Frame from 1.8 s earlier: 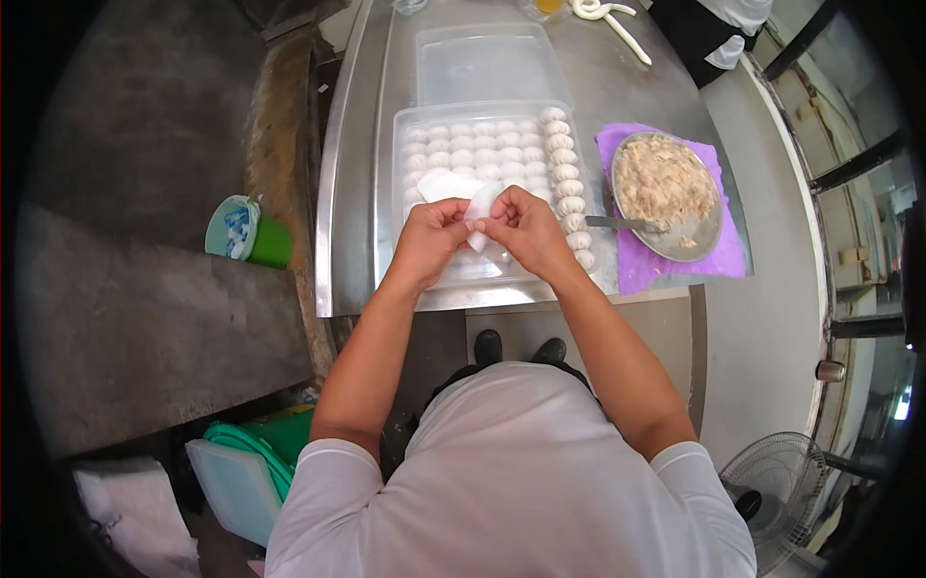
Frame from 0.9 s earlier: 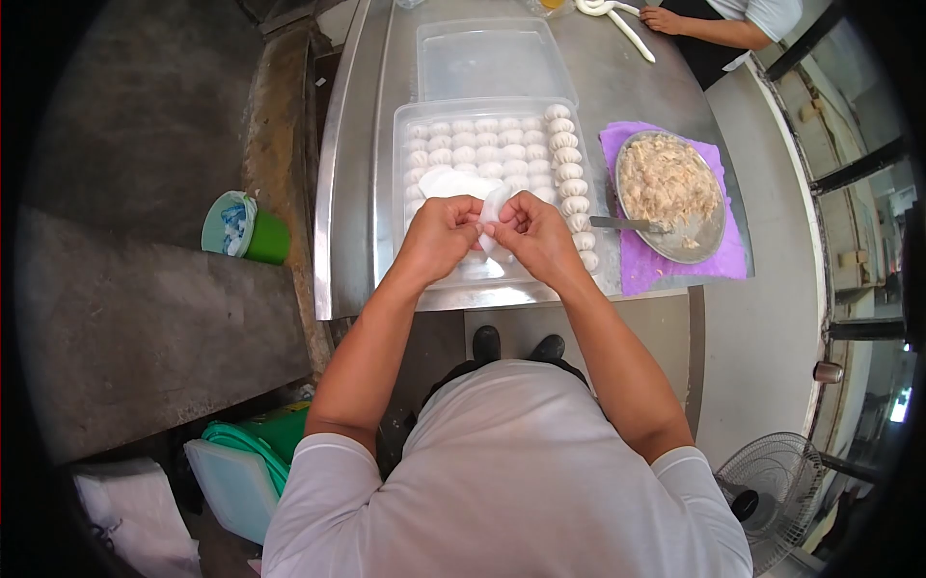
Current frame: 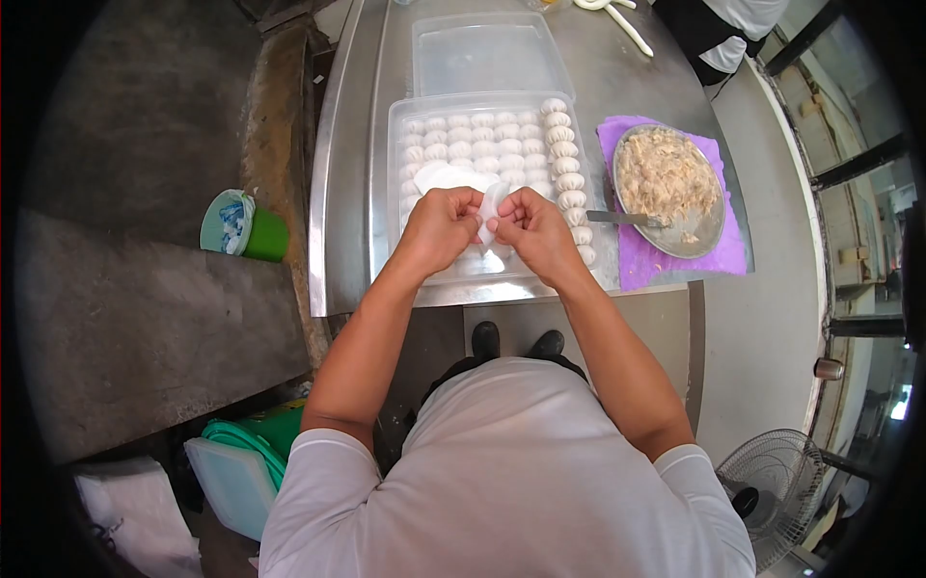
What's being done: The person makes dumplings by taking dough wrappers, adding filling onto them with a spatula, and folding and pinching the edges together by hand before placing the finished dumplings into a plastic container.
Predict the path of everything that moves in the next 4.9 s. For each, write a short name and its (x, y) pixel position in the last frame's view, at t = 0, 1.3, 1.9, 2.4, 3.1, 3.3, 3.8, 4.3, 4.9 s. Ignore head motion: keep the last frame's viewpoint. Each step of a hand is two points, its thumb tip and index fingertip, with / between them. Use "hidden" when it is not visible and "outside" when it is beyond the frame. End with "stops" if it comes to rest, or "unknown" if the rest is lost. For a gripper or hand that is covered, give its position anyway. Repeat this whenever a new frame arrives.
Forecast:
stack of white dough wrappers: (444, 179) (444, 179) (444, 179) (444, 179) (455, 197) (471, 198) (459, 219) (458, 226) (463, 228)
thin white dough wrapper: (491, 212) (488, 217) (489, 217) (488, 216) (499, 230) hidden hidden hidden hidden
left hand: (479, 220)/(491, 210) (474, 222)/(487, 215) (474, 219)/(490, 214) (472, 217)/(486, 209) (422, 211)/(407, 182) (423, 213)/(416, 201) (466, 224)/(476, 199) (466, 229)/(472, 203) (470, 232)/(477, 209)
right hand: (493, 226)/(500, 217) (496, 214)/(499, 217) (497, 210)/(505, 217) (502, 202)/(508, 211) (488, 199)/(498, 194) (486, 183)/(480, 179) (490, 179)/(488, 167) (480, 213)/(491, 210) (485, 212)/(491, 210)

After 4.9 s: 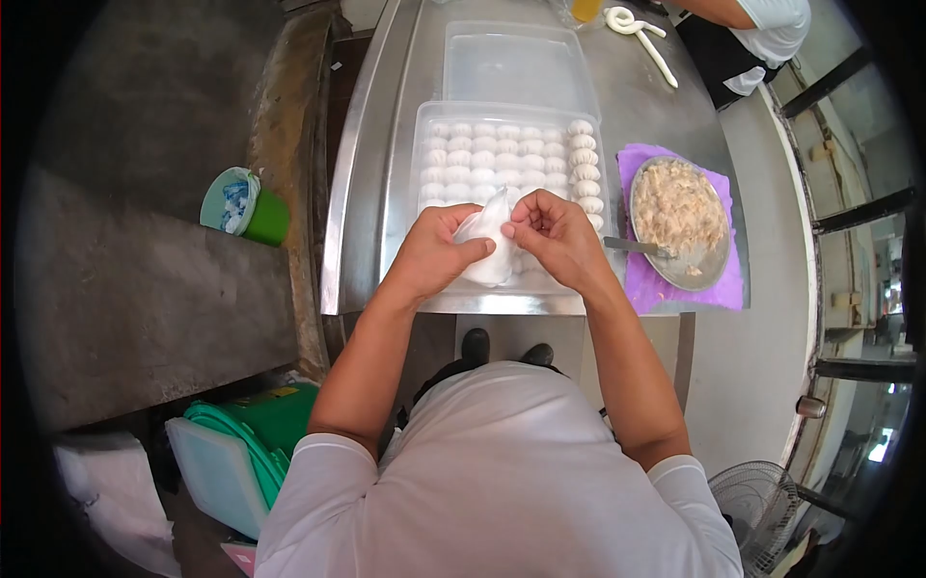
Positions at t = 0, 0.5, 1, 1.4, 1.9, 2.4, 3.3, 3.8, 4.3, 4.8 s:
stack of white dough wrappers: (488, 241) (486, 244) (487, 248) (486, 245) (485, 248) (486, 254) (488, 249) (494, 261) (492, 259) (485, 224)
round white dumpling wrapper: hidden hidden hidden hidden hidden hidden (530, 251) (536, 266) (532, 255) (573, 233)
right hand: (510, 228)/(515, 227) (509, 226)/(514, 229) (510, 219)/(513, 228) (507, 240)/(515, 242) (511, 247)/(519, 245) (517, 244)/(526, 240) (529, 240)/(533, 229) (534, 244)/(537, 233) (544, 232)/(536, 227) (594, 229)/(588, 213)

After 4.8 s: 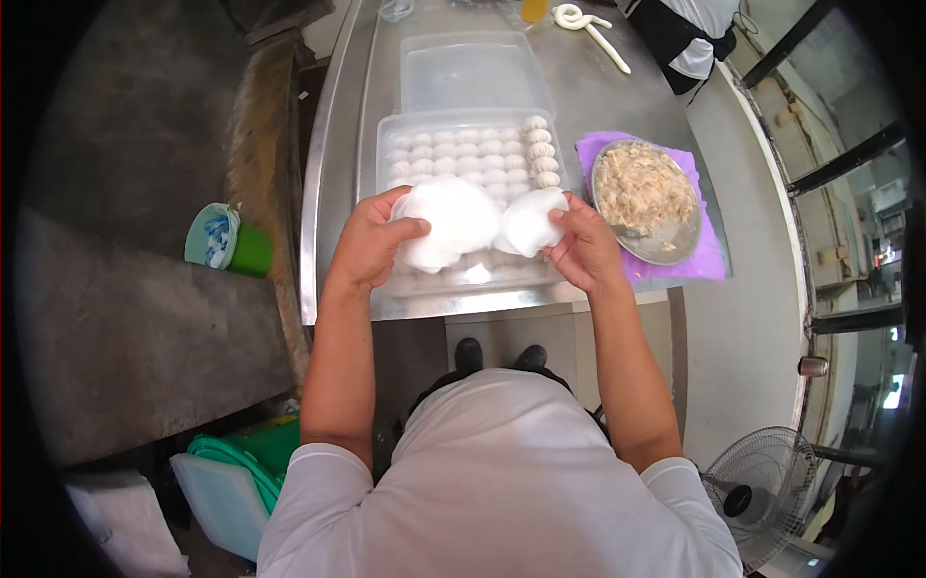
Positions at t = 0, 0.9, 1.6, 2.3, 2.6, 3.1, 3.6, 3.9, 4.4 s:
stack of white dough wrappers: (446, 223) (424, 206) stops
round white dumpling wrapper: (532, 221) (507, 215) (482, 226) (486, 242) (493, 246) (450, 227) (363, 219) (410, 212) (623, 245)
round white dumpling wrapper: hidden hidden hidden (504, 244) (506, 246) (492, 229) (475, 240) (485, 244) (485, 244)
left hand: (430, 228)/(440, 201) (474, 205)/(478, 187) (477, 231)/(481, 204) (460, 243)/(469, 215) (484, 225)/(489, 219) (419, 209)/(423, 200) (364, 216)/(357, 196) (414, 204)/(406, 187) (629, 264)/(638, 238)
right hand: (552, 214)/(545, 199) (534, 202)/(522, 183) (496, 231)/(499, 226) (513, 221)/(512, 218) (519, 218)/(517, 218) (515, 211)/(513, 210) (486, 230)/(515, 221) (509, 212)/(530, 208) (628, 192)/(597, 208)

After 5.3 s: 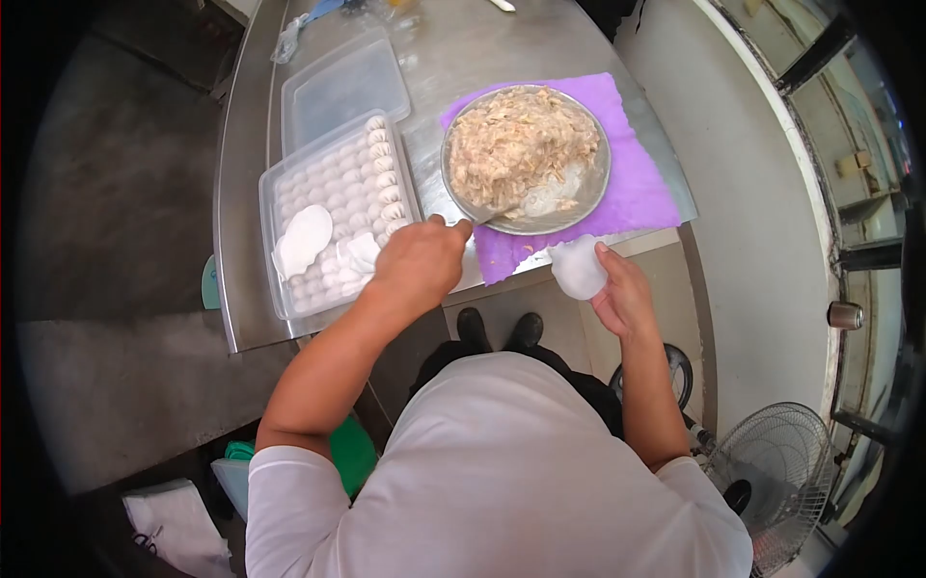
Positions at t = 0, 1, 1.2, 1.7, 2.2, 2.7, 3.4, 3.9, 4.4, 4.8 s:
round white dumpling wrapper: (579, 267) (589, 238) (594, 232) (597, 226) (601, 237) (601, 237) (563, 257) (571, 255) (562, 250) (506, 242)
flat metal spatula: (485, 218) (549, 211) (560, 235) (555, 237) (557, 241) (515, 216) (520, 260) (528, 273) (502, 209) (500, 214)
left hand: (437, 251)/(463, 224) (490, 228)/(520, 206) (505, 248)/(535, 234) (506, 265)/(535, 242) (492, 269)/(529, 246) (481, 264)/(495, 237) (449, 283)/(482, 258) (460, 303)/(504, 274) (475, 227)/(483, 199) (479, 231)/(491, 227)
right hand: (602, 244)/(579, 243) (614, 208)/(593, 204) (619, 206)/(595, 201) (623, 206)/(597, 197) (634, 221)/(606, 212) (640, 221)/(608, 211) (595, 228)/(564, 224) (611, 227)/(572, 224) (594, 224)/(567, 217) (512, 273)/(507, 220)

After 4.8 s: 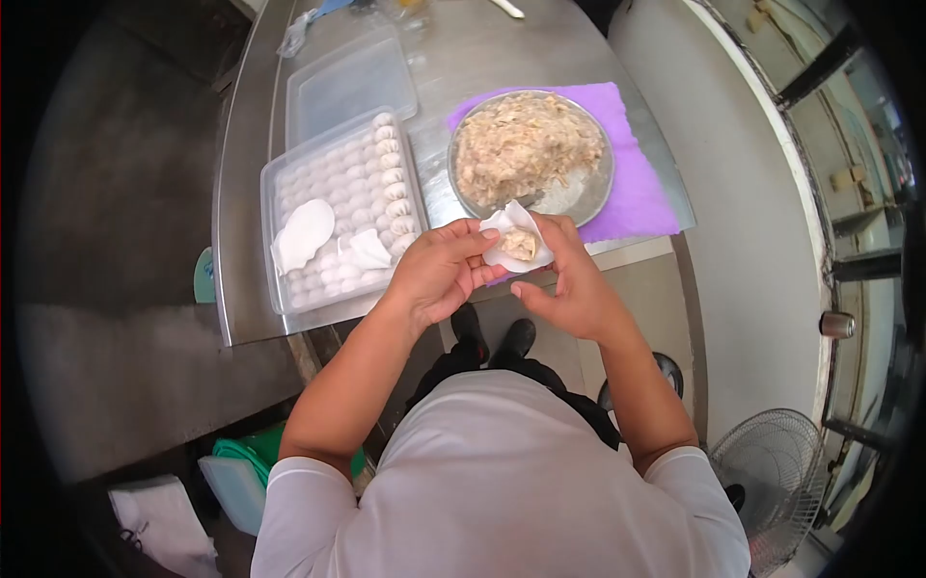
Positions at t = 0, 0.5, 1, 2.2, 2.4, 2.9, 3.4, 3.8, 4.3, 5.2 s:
round white dumpling wrapper: (517, 240) (361, 306) (224, 360) (201, 386) (218, 392) (275, 383) (286, 378) (291, 362) (307, 361) (282, 315)
left hand: (489, 229)/(501, 225) (423, 347)/(415, 275) (292, 377)/(267, 324) (252, 395)/(238, 361) (283, 399)/(261, 370) (336, 389)/(314, 367) (342, 380)/(321, 352) (347, 368)/(325, 340) (342, 359)/(328, 341) (304, 298)/(323, 280)
right hand: (522, 271)/(518, 219) (419, 329)/(418, 256) (295, 374)/(288, 317) (258, 384)/(244, 373) (280, 390)/(265, 378) (335, 377)/(322, 367) (349, 370)/(340, 360) (344, 360)/(342, 350) (354, 357)/(349, 343) (324, 324)/(323, 296)

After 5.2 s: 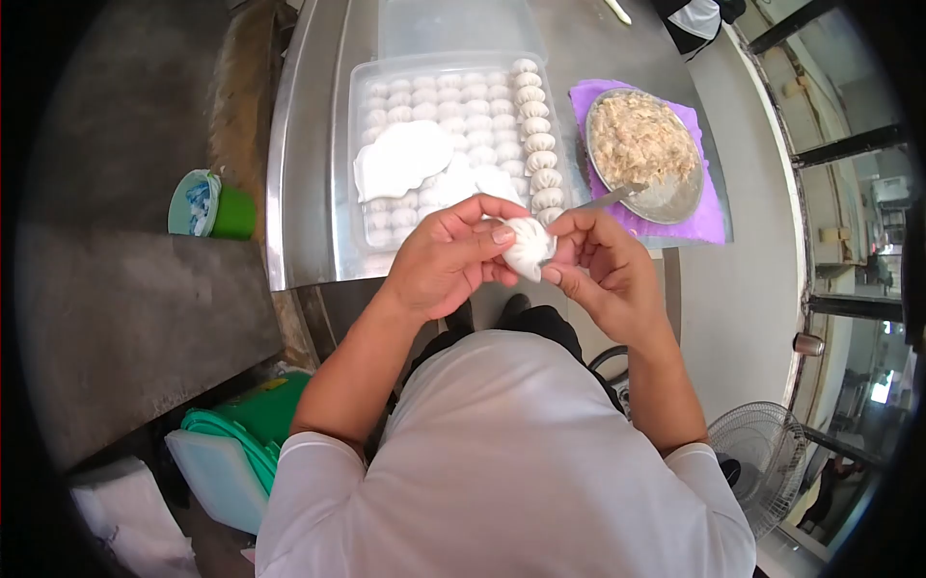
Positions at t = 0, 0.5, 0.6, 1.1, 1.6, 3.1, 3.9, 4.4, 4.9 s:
round white dumpling wrapper: (527, 247) (544, 192) (545, 189) (488, 73) (500, 69) stops
round white dumpling wrapper: (485, 185) (485, 185) (485, 185) (485, 185) (485, 185) (498, 177) (501, 181) (568, 202) (675, 255)
flat metal spatula: (608, 199) (608, 199) (608, 199) (608, 199) (608, 199) (608, 199) (608, 199) (608, 199) (646, 192)
left hand: (502, 231)/(526, 214) (558, 200)/(554, 167) (560, 195)/(553, 166) (498, 78)/(488, 60) (502, 69)/(508, 56) (476, 179)/(474, 173) (515, 204)/(513, 178) (559, 207)/(545, 195) (618, 210)/(626, 193)
right hand: (549, 268)/(553, 234) (570, 176)/(571, 199) (574, 172)/(573, 197) (598, 153)/(583, 162) (607, 189)/(598, 192) (524, 157)/(528, 152) (530, 129)/(496, 144) (606, 193)/(571, 170) (715, 252)/(693, 238)

